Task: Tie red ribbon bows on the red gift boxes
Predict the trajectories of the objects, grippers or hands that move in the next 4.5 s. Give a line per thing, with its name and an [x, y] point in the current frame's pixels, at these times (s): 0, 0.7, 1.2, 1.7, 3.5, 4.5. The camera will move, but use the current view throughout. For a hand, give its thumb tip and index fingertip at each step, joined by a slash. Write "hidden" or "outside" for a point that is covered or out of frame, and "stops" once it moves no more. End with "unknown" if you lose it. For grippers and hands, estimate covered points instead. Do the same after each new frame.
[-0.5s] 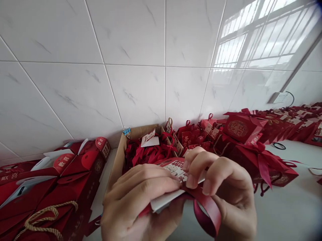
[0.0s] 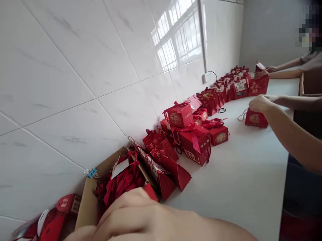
red gift box with white picture card and ribbon loop: [149, 193] hidden hidden hidden hidden [215, 178]

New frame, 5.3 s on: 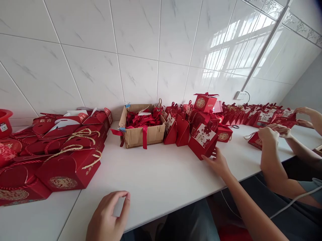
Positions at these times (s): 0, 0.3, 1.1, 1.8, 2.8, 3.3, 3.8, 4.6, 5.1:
red gift box with white picture card and ribbon loop: [203, 140] [204, 139] [198, 135] [193, 128] stops
red floral gift box with gold characters: [6, 155] [6, 155] [6, 155] [6, 155] outside [81, 163] [144, 155] [143, 155] [143, 153]
left hand: [129, 198]/[126, 196] [129, 198]/[126, 196] [129, 198]/[127, 195] [129, 198]/[128, 198] outside unknown
right hand: [203, 155]/[210, 146] [203, 153]/[210, 145] [195, 147]/[203, 140] [184, 139]/[183, 135] [153, 156]/[150, 152] [151, 153]/[149, 149] [159, 147]/[159, 135] [135, 112]/[134, 112] [131, 116]/[132, 114]

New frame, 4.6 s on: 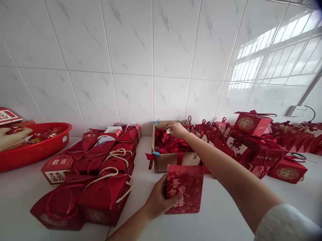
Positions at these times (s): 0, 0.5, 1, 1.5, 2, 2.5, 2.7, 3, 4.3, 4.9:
red floral gift box with gold characters: [184, 190] [182, 185] [184, 185] [182, 188] [183, 179] [182, 179] [183, 180] [192, 185] [193, 189] [193, 189]
red ribbon strip: hidden hidden hidden [168, 127] [201, 159] [204, 167] [205, 167] [208, 163] [190, 181] [193, 189]
left hand: [183, 197]/[179, 181] [180, 204]/[178, 181] [180, 202]/[178, 183] [179, 193]/[176, 179] [179, 182]/[173, 173] [180, 181]/[171, 170] [178, 182]/[168, 167] [175, 186]/[166, 172] [189, 203]/[192, 201] [190, 204]/[195, 204]
right hand: [168, 129]/[166, 129] [160, 131]/[161, 128] [161, 135]/[161, 132] [174, 126]/[171, 129] [213, 155]/[210, 162] [207, 166]/[209, 163] [207, 167]/[207, 162] [216, 166]/[216, 156] [193, 200]/[197, 194] [195, 203]/[195, 198]

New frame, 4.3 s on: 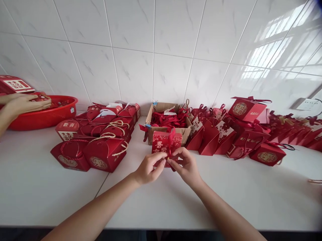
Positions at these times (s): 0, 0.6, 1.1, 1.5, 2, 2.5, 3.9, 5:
red floral gift box with gold characters: [166, 147] [166, 147] [166, 147] [166, 147] [166, 147] [166, 147] [166, 147] [169, 153]
red ribbon strip: [170, 149] [171, 154] [171, 163] [168, 162] [167, 163] [166, 163] [168, 163] [175, 153]
left hand: [166, 163]/[169, 162] [166, 164]/[170, 164] [143, 139]/[133, 129] [164, 162]/[171, 159] [165, 164]/[171, 161] [167, 161]/[169, 161] [166, 159]/[168, 159] [161, 147]/[154, 132]
right hand: [169, 161]/[174, 158] [169, 162]/[171, 160] [170, 161]/[172, 155] [169, 166]/[170, 159] [171, 166]/[173, 159] [170, 164]/[167, 160] [170, 162]/[169, 160] [177, 154]/[178, 153]

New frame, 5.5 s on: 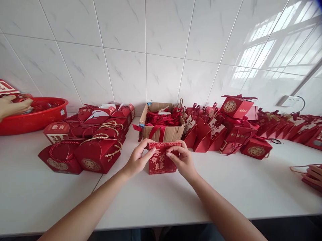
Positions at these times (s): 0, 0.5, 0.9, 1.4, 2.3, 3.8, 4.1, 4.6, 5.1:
red floral gift box with gold characters: [163, 158] [164, 160] [164, 161] [164, 162] [164, 163] [165, 164] [168, 160] stops
red ribbon strip: [166, 148] [165, 150] [166, 151] [165, 153] [165, 153] [163, 155] [163, 153] [157, 148] [160, 148]
left hand: [155, 148]/[157, 145] [158, 153]/[161, 149] [159, 154]/[161, 150] [158, 154]/[161, 150] [159, 155]/[162, 150] [167, 170]/[161, 153] [163, 159]/[158, 150] [151, 145]/[152, 145] [157, 142]/[163, 142]
right hand: [168, 151]/[169, 151] [171, 150]/[171, 150] [172, 151]/[172, 149] [171, 154]/[170, 153] [172, 154]/[171, 155] [170, 155]/[178, 155] [172, 155]/[180, 155] [172, 156]/[179, 157] [170, 162]/[177, 163]

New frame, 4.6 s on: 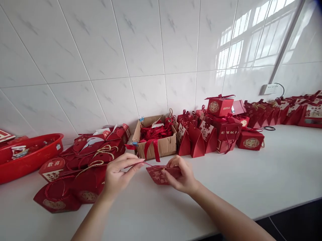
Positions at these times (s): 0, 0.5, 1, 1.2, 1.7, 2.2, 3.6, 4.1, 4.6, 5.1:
red ribbon strip: [150, 165] [152, 165] [158, 176] [156, 172] [155, 171] [155, 172] [155, 177] [154, 179] [156, 176] [156, 171]
left hand: [143, 164]/[145, 164] [149, 159]/[154, 158] [158, 174]/[163, 170] [157, 171]/[159, 167] [157, 169]/[160, 166] [158, 169]/[160, 166] [159, 177]/[157, 176] [160, 179]/[156, 180] [160, 177]/[159, 167] [160, 175]/[154, 164]
right hand: [166, 170]/[172, 170] [164, 176]/[171, 177] [165, 177]/[170, 177] [164, 177]/[170, 176] [165, 177]/[170, 176] [165, 177]/[170, 176] [163, 176]/[166, 170] [162, 179]/[161, 173] [163, 178]/[166, 179] [164, 177]/[167, 178]

